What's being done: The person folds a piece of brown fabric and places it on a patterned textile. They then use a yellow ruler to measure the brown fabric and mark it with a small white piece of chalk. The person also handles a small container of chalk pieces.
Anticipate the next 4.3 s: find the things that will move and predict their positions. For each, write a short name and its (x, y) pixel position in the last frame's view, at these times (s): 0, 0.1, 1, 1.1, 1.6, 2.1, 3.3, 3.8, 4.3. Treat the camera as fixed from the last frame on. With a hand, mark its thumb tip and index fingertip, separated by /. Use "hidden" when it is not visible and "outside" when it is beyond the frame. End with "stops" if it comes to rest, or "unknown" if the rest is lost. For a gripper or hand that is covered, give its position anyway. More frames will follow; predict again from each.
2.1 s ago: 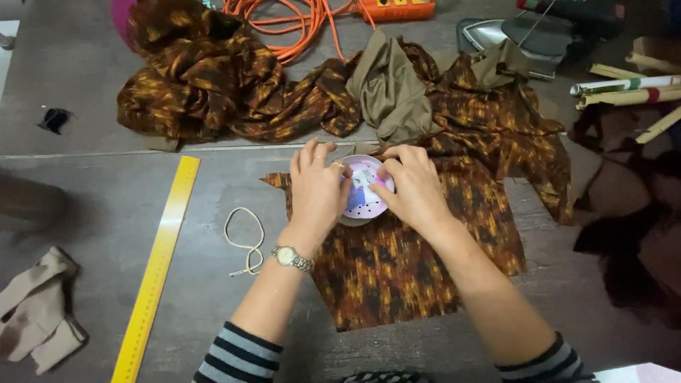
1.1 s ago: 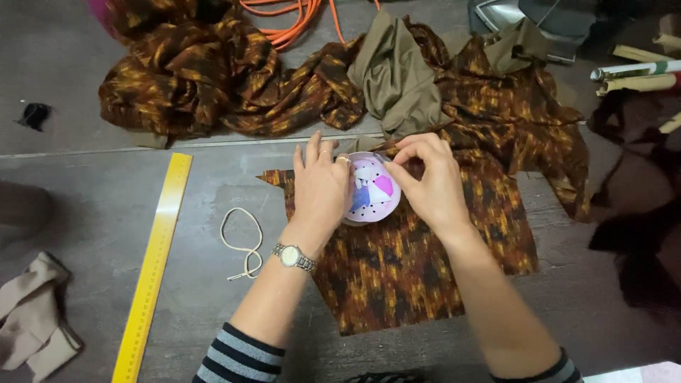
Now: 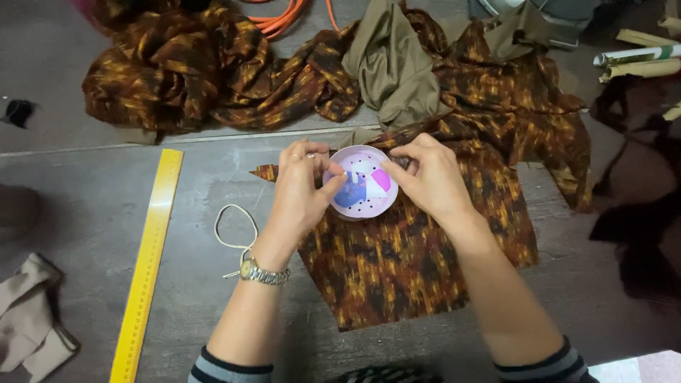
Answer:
razor blade: hidden hidden hidden hidden (389, 149) (391, 151) (383, 167) (376, 178) (363, 206)
small white chalk piece: (345, 174) (343, 176) hidden hidden hidden hidden (359, 180) (357, 188) (359, 190)
left hand: (343, 181)/(338, 176) (340, 182)/(334, 178) (346, 175)/(343, 170) (350, 179)/(346, 171) (352, 178)/(347, 175) (360, 180)/(355, 175) (361, 190)/(356, 176) (356, 193)/(352, 184) (359, 193)/(359, 181)
right hand: (391, 162)/(392, 154) (387, 159)/(388, 157) (386, 160)/(386, 162) (387, 162)/(387, 164) (394, 151)/(390, 150) (393, 159)/(388, 157) (389, 174)/(390, 139) (383, 181)/(380, 168) (370, 202)/(364, 214)

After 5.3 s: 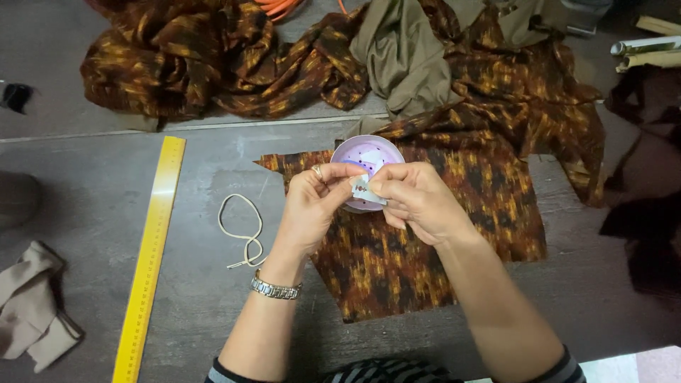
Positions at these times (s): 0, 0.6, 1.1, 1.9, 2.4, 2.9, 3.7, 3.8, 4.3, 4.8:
round tin with lilac chalk tray lid: (367, 173) (367, 173) (367, 173) (367, 173) (367, 173) (367, 173) (373, 172) (370, 173) (311, 112) (268, 119)
razor blade: (367, 190) (369, 189) (368, 191) (369, 189) (366, 190) (372, 186) (377, 185) (377, 185) (326, 123) (285, 121)
small white chalk piece: (362, 179) (362, 180) (362, 182) (360, 181) (359, 180) (360, 178) (400, 158) (410, 155) (434, 149) (430, 168)
left hand: (361, 181)/(363, 171) (363, 181)/(365, 171) (362, 181)/(365, 172) (361, 183)/(363, 173) (360, 180)/(363, 171) (364, 180)/(365, 171) (398, 203)/(373, 138) (399, 224)/(379, 134) (336, 160)/(306, 69) (251, 166)/(203, 111)
right hand: (372, 190)/(371, 199) (375, 187)/(372, 196) (374, 191)/(372, 200) (375, 187)/(370, 194) (373, 189)/(369, 196) (380, 181)/(374, 188) (406, 153)/(405, 150) (416, 146)/(417, 144) (437, 153)/(437, 143) (433, 173)/(428, 158)

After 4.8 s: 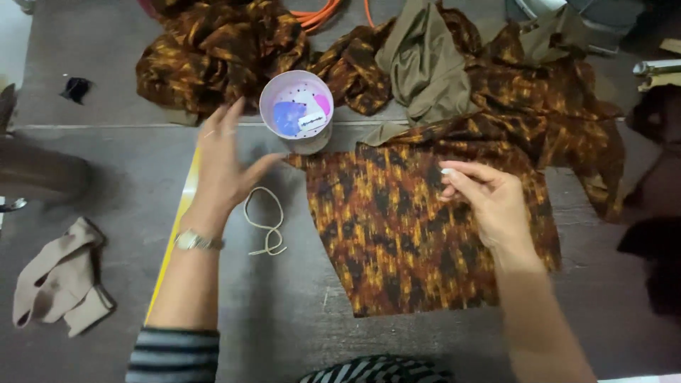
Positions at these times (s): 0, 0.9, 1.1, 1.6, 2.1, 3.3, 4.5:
yellow ruler: (173, 236) (293, 272) (347, 306) (372, 302) (356, 308) stops
small white chalk piece: (445, 171) (478, 230) (495, 233) (530, 271) (527, 288) stops
left hand: (276, 161)/(238, 108) (293, 267)/(288, 257) (370, 298)/(368, 281) (328, 316)/(330, 289) (319, 322)/(322, 291) (326, 321)/(333, 304) (326, 319)/(337, 308)
right hand: (448, 176)/(444, 162) (482, 227)/(475, 225) (501, 232)/(493, 227) (534, 271)/(530, 266) (533, 287)/(524, 289) (535, 287)/(530, 283) (534, 287)/(529, 284)

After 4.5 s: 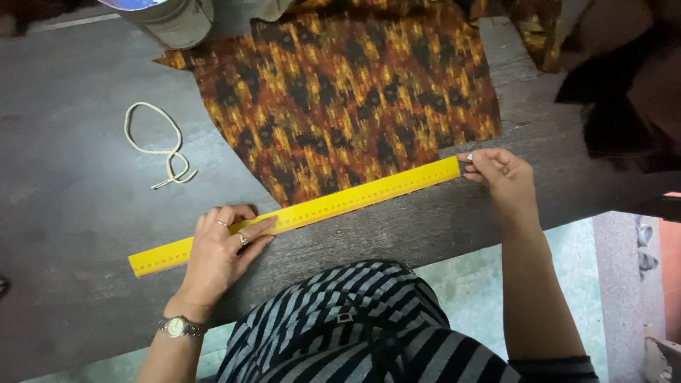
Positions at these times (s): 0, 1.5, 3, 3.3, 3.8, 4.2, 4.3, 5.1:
small white chalk piece: (469, 156) (468, 156) (471, 156) (470, 163) (451, 183) (449, 183) (446, 183) (422, 191)
left hand: (267, 238)/(275, 224) (272, 234)/(282, 226) (354, 197)/(398, 185) (351, 197)/(405, 185) (355, 193)/(417, 183) stops
right hand: (474, 155)/(470, 154) (473, 155)/(470, 154) (475, 155)/(471, 151) (475, 164)/(473, 161) (454, 188)/(458, 181) (453, 189)/(454, 185) (452, 189)/(452, 185) (428, 195)/(427, 190)

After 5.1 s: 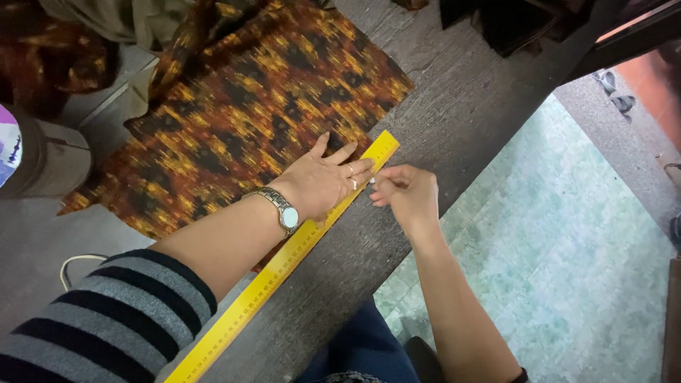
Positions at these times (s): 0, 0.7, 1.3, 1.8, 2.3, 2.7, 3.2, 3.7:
small white chalk piece: (372, 181) (379, 171) (359, 201) (357, 196) (297, 269) (328, 231) (306, 258) (288, 279)
left hand: (316, 221)/(366, 174) (316, 216)/(363, 178) (321, 222)/(353, 186) (306, 236)/(349, 191) (310, 222)/(346, 191) (293, 239)/(342, 200) (308, 223)/(345, 204) (278, 259)/(348, 201)
right hand: (379, 181)/(377, 176) (387, 175)/(387, 168) (365, 207)/(362, 203) (367, 199)/(366, 193) (309, 268)/(303, 263) (337, 233)/(334, 228) (315, 261)/(310, 255) (294, 278)/(291, 277)

